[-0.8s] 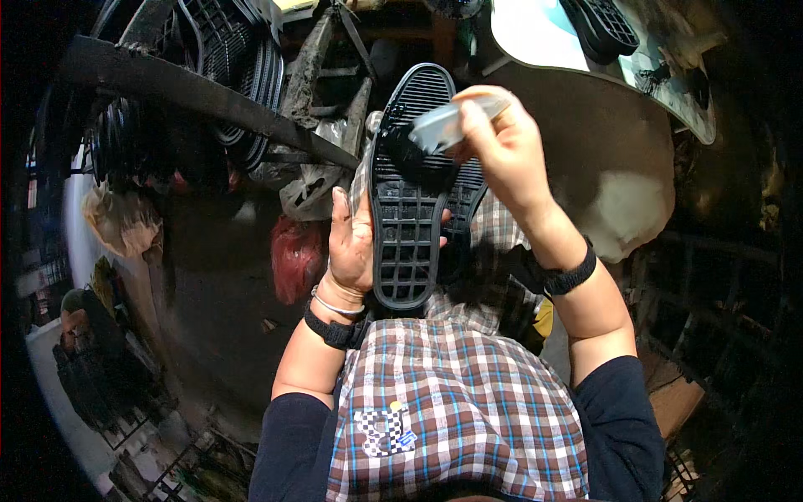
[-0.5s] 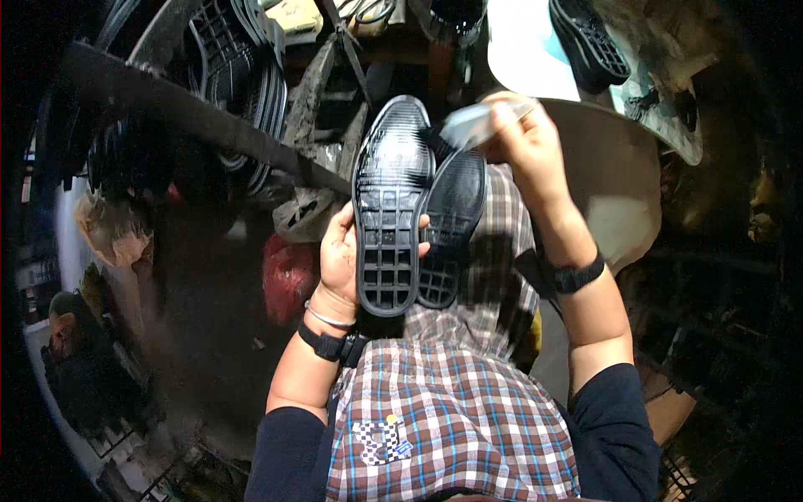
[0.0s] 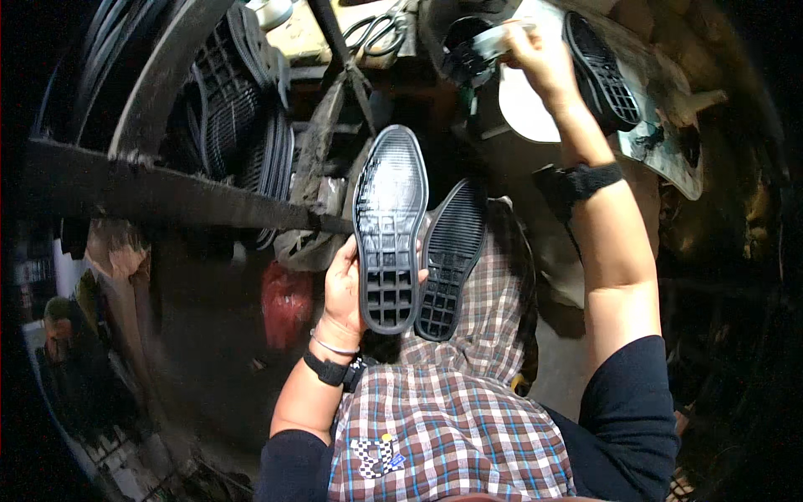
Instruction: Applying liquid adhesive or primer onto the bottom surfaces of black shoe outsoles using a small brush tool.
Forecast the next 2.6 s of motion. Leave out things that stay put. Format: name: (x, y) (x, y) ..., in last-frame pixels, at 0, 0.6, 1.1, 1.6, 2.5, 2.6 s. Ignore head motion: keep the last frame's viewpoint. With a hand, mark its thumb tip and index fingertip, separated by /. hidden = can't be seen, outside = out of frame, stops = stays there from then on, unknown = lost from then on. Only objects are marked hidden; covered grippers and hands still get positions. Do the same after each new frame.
black shoe outsole: (389, 228) (393, 209) (391, 208) (400, 211) (390, 239) (387, 248)
small brush with pale handle and black bristles: (489, 45) (418, 243) (426, 272) (451, 227) (477, 225) (479, 220)
left hand: (349, 238)/(394, 225) (339, 213)/(398, 201) (329, 205)/(385, 189) (340, 208)/(401, 197) (343, 226)/(396, 223) (342, 234)/(394, 230)
right hand: (493, 33)/(494, 34) (439, 210)/(433, 203) (443, 253)/(438, 242) (481, 217)/(470, 202) (511, 218)/(495, 197) (504, 221)/(493, 200)

